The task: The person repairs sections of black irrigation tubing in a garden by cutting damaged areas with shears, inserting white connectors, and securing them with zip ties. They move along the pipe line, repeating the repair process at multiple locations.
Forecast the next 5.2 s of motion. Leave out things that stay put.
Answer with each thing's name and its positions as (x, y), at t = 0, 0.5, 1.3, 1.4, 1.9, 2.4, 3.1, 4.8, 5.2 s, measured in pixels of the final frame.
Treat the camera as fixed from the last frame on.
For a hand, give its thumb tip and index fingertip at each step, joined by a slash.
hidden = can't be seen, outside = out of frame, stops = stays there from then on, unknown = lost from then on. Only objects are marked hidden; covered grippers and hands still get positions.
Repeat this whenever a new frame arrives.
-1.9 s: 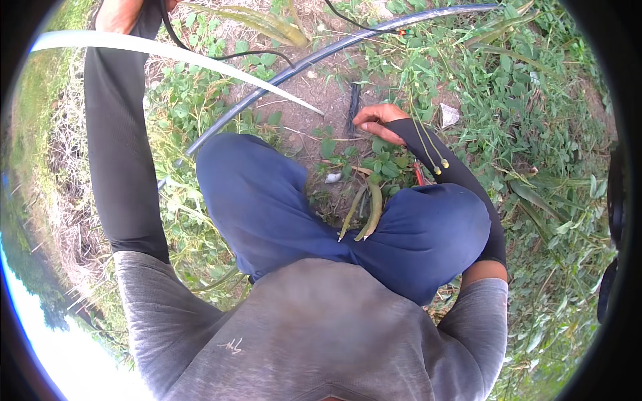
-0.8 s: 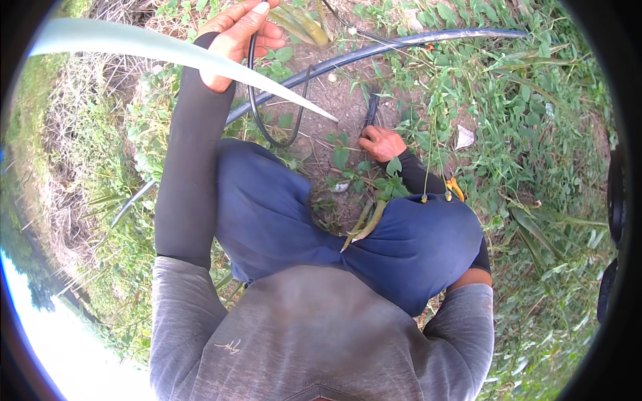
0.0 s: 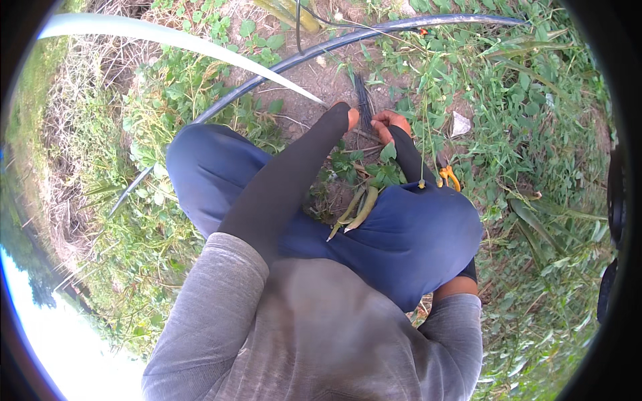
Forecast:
single black tie: hidden hidden (376, 137) (375, 136) (382, 120) (414, 50) hidden hidden hidden
left hand: (359, 114)/(359, 119) (368, 114)/(364, 114) (358, 110)/(359, 115) (352, 105)/(350, 112) (385, 103)/(388, 110) (232, 58)/(251, 77) unknown
right hand: (374, 124)/(374, 120) (376, 130)/(378, 122) (388, 136)/(386, 135) (390, 138)/(388, 138) (381, 125)/(380, 126) (411, 64)/(409, 69) (429, 12)/(421, 12) unknown

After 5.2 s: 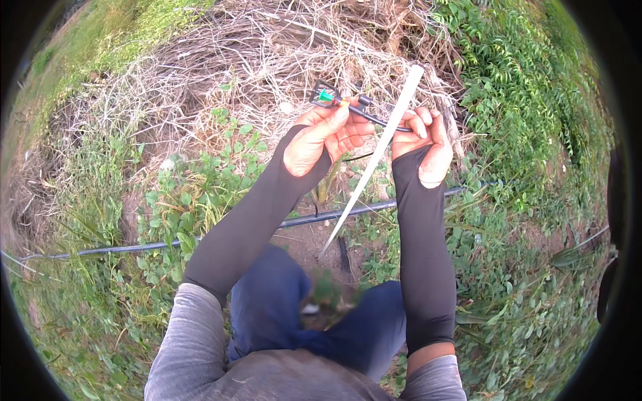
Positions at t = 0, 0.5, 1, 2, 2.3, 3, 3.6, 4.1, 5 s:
thin black tube with sprinkler head: (376, 119) (324, 90) (365, 91) (360, 97) (359, 91) (356, 92) (353, 102) (361, 107) (370, 61)
single black tie: (434, 107) (403, 132) hidden hidden hidden hidden (390, 78) hidden hidden
left hand: (339, 107)/(357, 104) (316, 35)/(335, 39) (391, 25)/(400, 35) (390, 26)/(397, 37) (380, 16)/(385, 27) (372, 19)/(381, 33) (393, 29)/(388, 34) (408, 50)/(404, 55) (396, 61)/(385, 59)
right hand: (443, 115)/(436, 115) (400, 163)/(397, 151) (375, 138)/(377, 126) (369, 134)/(374, 126) (370, 132)/(374, 125) (365, 135)/(373, 127) (363, 133)/(370, 126) (369, 131)/(367, 121) (367, 127)/(368, 116)

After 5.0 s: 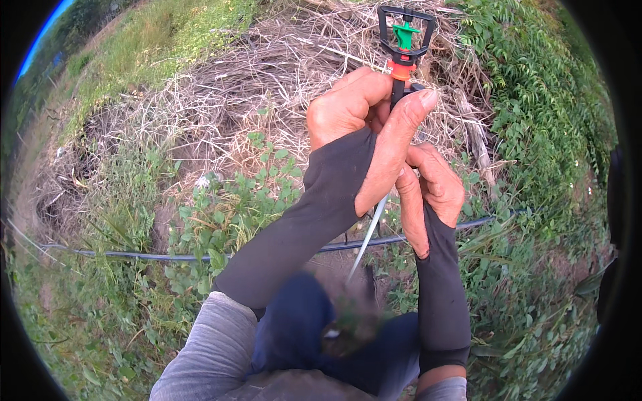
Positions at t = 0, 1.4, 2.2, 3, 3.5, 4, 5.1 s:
thin black tube with sprinkler head: (396, 100) (397, 170) stops
single black tie: hidden (390, 190) (395, 212) (385, 204) (387, 205) (385, 208) (392, 199)
left hand: (420, 101)/(409, 99) (369, 200)/(364, 204) (389, 195)/(395, 209) (367, 222)/(376, 216) (364, 210)/(376, 203) (356, 206)/(374, 198) (359, 206)/(364, 185)
right hand: (394, 164)/(396, 153) (418, 200)/(417, 192) (398, 230)/(401, 212) (403, 221)/(397, 205) (410, 212)/(409, 205) (406, 222)/(413, 218) (388, 218)/(388, 215)

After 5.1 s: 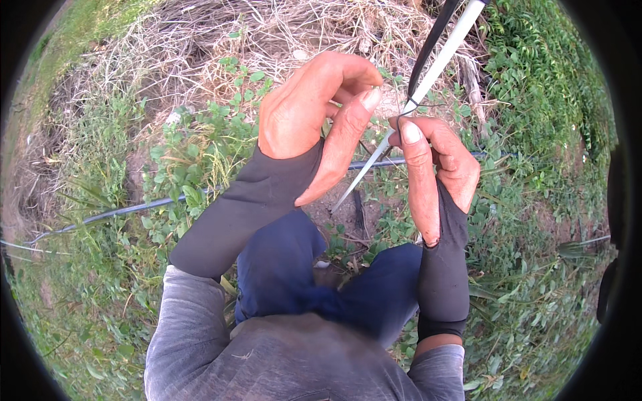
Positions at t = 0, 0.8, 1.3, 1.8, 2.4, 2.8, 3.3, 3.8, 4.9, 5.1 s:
single black tie: (410, 105) (418, 107) (412, 114) (405, 106) (425, 111) (425, 109) (425, 107) (427, 112) stops
left hand: (369, 111)/(377, 84) (392, 92)/(401, 89) (401, 80)/(413, 73) (402, 102)/(411, 87) (412, 115)/(415, 96) (413, 109)/(416, 91) (413, 106)/(420, 94) (411, 110)/(418, 98) stops
right hand: (403, 130)/(402, 127) (431, 111)/(438, 108) (428, 114)/(433, 109) (422, 106)/(439, 106) (447, 105)/(450, 85) (439, 103)/(443, 95) (430, 115)/(435, 101) (427, 118)/(431, 117) (437, 111)/(442, 102) (433, 133)/(433, 108)

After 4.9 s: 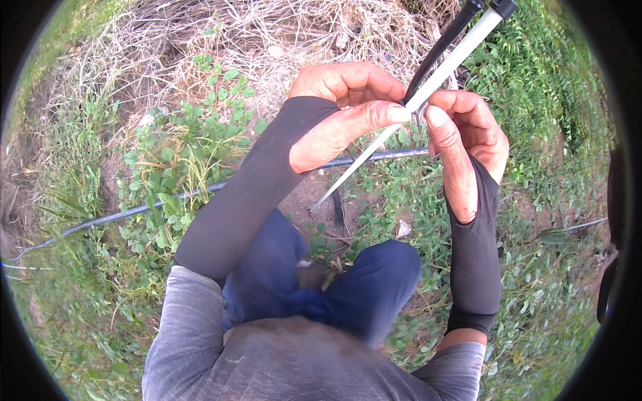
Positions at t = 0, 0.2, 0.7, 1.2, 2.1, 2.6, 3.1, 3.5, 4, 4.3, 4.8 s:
bundle of black ties: (338, 209) (338, 209) (338, 209) (338, 209) (338, 209) (342, 220) (328, 219) (332, 206) (333, 183) (327, 189) (332, 282)
yellow-handled shears: hidden hidden hidden hidden hidden (392, 263) (392, 263) (392, 263) (392, 263) (387, 266) (424, 269)
red-handled knife: hidden hidden hidden hidden hidden (372, 270) (373, 270) (370, 278) (384, 271) (376, 275) (438, 261)
left hand: (399, 116)/(405, 102) (401, 116)/(408, 102) (400, 115)/(405, 104) (396, 116)/(398, 102) (302, 153)/(330, 116) (356, 206)/(345, 202) (336, 203)/(321, 194) (338, 198)/(328, 194) (339, 186)/(325, 179) (336, 193)/(325, 190) (351, 295)/(346, 296)
right hand: (428, 113)/(433, 104) (423, 136)/(427, 112) (428, 126)/(428, 106) (420, 114)/(419, 132) (439, 178)/(431, 182) (376, 280)/(378, 277) (374, 274)/(380, 273) (374, 274)/(379, 272) (388, 273)/(394, 272) (385, 277)/(387, 269) (426, 274)/(425, 268)

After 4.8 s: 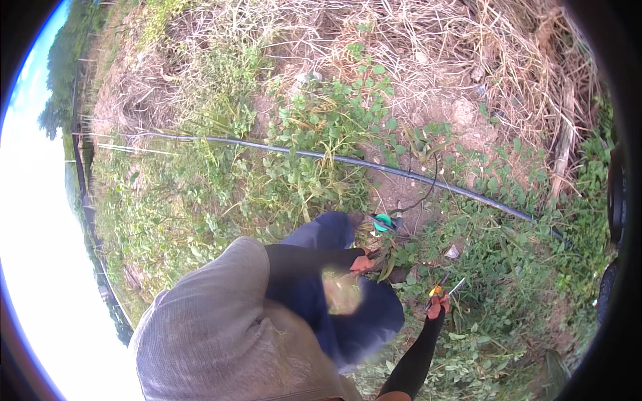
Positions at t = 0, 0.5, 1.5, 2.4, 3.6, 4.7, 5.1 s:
bundle of black ties: (373, 257) (277, 235) (181, 291) (135, 220) (152, 263) (150, 255) (136, 239)
yellow-handled shears: (437, 290) (363, 373) (299, 249) (122, 187) (135, 155) (132, 160) (140, 152)
red-handled knife: (450, 293) (435, 286) (340, 241) (115, 175) (130, 153) (126, 155) (135, 147)
left hand: (376, 270)/(375, 269) (272, 237)/(277, 239) (177, 290)/(180, 285) (130, 219)/(135, 218) (156, 257)/(160, 258) (152, 250)/(155, 251) (137, 233)/(140, 234)
right hand: (436, 294)/(440, 290) (371, 390)/(378, 375) (286, 252)/(296, 247) (114, 188)/(124, 190) (129, 154)/(134, 160) (127, 163)/(132, 164) (135, 154)/(140, 156)

